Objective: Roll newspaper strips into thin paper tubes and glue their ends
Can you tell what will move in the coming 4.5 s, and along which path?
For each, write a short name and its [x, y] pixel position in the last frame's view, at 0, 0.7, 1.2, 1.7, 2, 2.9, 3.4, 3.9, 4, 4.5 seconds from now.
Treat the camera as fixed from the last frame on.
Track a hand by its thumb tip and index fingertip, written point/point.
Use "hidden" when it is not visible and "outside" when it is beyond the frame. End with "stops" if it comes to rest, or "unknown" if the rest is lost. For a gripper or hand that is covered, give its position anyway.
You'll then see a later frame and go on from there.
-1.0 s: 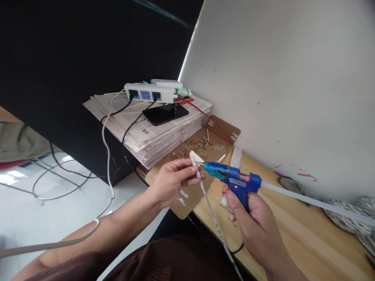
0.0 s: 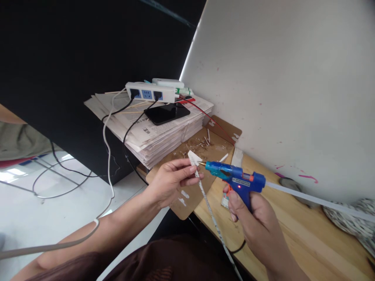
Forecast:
blue hot glue gun: [239, 180] [237, 180] [241, 179] [233, 161] [210, 154] [204, 156] stops
thin rolled paper tube: [216, 226] [219, 225] [216, 225] [213, 223] [211, 222] [224, 231] [230, 200] [235, 206] [234, 208] [227, 208]
left hand: [198, 168]/[199, 163] [199, 169]/[201, 164] [198, 169]/[198, 163] [192, 168]/[191, 161] [187, 169]/[188, 161] [199, 174]/[197, 167] [225, 188]/[220, 186] [230, 195]/[225, 189] [230, 196]/[225, 189] [220, 197]/[217, 189]
right hand: [231, 194]/[226, 197] [228, 195]/[230, 208] [231, 194]/[229, 202] [230, 163]/[222, 171] [213, 154]/[204, 163] [207, 173]/[205, 174] [237, 208]/[233, 216] [245, 215]/[241, 226] [242, 216]/[238, 226] [236, 213]/[231, 225]

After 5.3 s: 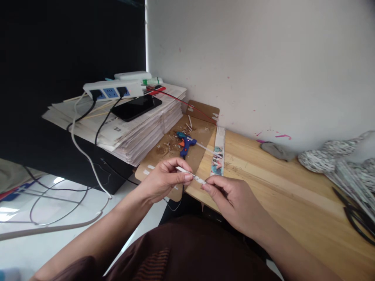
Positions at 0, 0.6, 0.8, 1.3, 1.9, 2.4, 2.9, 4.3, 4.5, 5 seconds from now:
thin rolled paper tube: [200, 180] [193, 183] [193, 188] [220, 188] [221, 175] [223, 178] [224, 185] [237, 187] [258, 198] outside
left hand: [192, 177]/[189, 173] [178, 176]/[177, 168] [166, 180]/[165, 177] [152, 175]/[154, 172] [151, 172]/[153, 171] [151, 173]/[154, 173] [151, 180]/[154, 179] [234, 177]/[230, 178] [236, 172]/[233, 170] [238, 185]/[233, 181]
right hand: [206, 185]/[209, 198] [199, 187]/[202, 200] [187, 189]/[186, 188] [173, 177]/[174, 179] [176, 177]/[167, 173] [175, 180]/[168, 177] [176, 185]/[168, 185] [243, 191]/[233, 195] [270, 209]/[261, 212] outside

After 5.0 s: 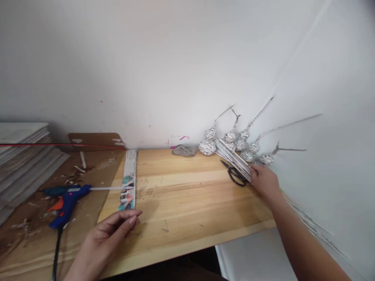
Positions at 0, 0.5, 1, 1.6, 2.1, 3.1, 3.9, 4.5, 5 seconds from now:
blue hot glue gun: [69, 198] [69, 198] [69, 198] [67, 198] [66, 199] [51, 208] [56, 208] stops
newspaper strip with colorful pictures: [128, 181] [128, 181] [128, 181] [128, 181] [128, 181] [128, 181] [127, 190] [126, 186] [155, 207]
left hand: [138, 219]/[139, 214] [129, 217]/[130, 218] [131, 222]/[136, 215] [95, 247]/[103, 227] [53, 260]/[59, 242] [54, 244]/[53, 241] [116, 227]/[123, 221] [104, 221]/[102, 223] [129, 258]/[136, 260]
right hand: [251, 167]/[248, 164] [236, 157]/[234, 155] [183, 186]/[181, 187] [127, 201]/[134, 189] [133, 197]/[137, 195] [139, 195]/[138, 196] [129, 206]/[132, 204] [128, 195]/[130, 203] [137, 175]/[139, 186]

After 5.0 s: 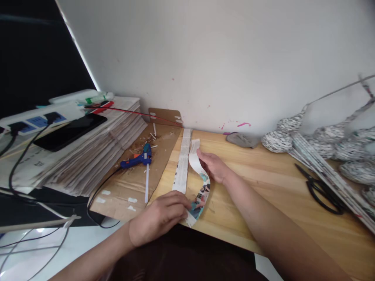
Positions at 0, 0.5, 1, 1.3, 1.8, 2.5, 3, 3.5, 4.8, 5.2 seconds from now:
newspaper strip with colorful pictures: [204, 186] [210, 183] [219, 190] [223, 196] [218, 194] [219, 201] [203, 200] [205, 197] [202, 189] [200, 190]
gray cloth rag: [242, 140] [242, 140] [238, 139] [232, 139] [238, 138] [238, 138] [238, 138] [238, 138] [223, 140] [224, 140]
left hand: [185, 217]/[190, 222] [193, 197]/[195, 196] [203, 151]/[200, 154] [210, 154]/[209, 159] [211, 151]/[211, 154] [202, 241]/[204, 241] [187, 229]/[192, 226] [192, 235]/[197, 231] [211, 150]/[212, 152] [211, 150]/[214, 153]
right hand: [196, 152]/[194, 162] [202, 147]/[203, 152] [238, 141]/[240, 137] [232, 140]/[235, 146] [210, 147]/[215, 154] [223, 138]/[225, 145] [224, 137]/[223, 142] [214, 145]/[213, 150] [230, 147]/[226, 143] [234, 147]/[231, 142]

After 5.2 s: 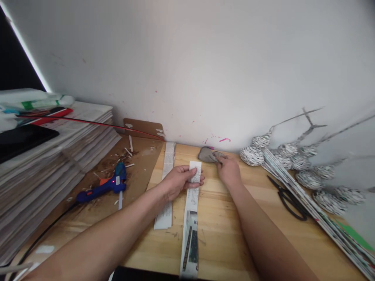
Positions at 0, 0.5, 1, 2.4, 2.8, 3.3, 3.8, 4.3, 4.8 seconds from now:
gray cloth rag: [209, 155] [209, 154] [210, 154] [217, 155] stops
right hand: [218, 162]/[215, 157] [206, 158]/[207, 166] [215, 159]/[213, 157] [202, 170]/[197, 173] [202, 169]/[198, 173] [203, 167]/[198, 170] [203, 167]/[200, 171] [201, 168]/[201, 172] [204, 169]/[198, 170]

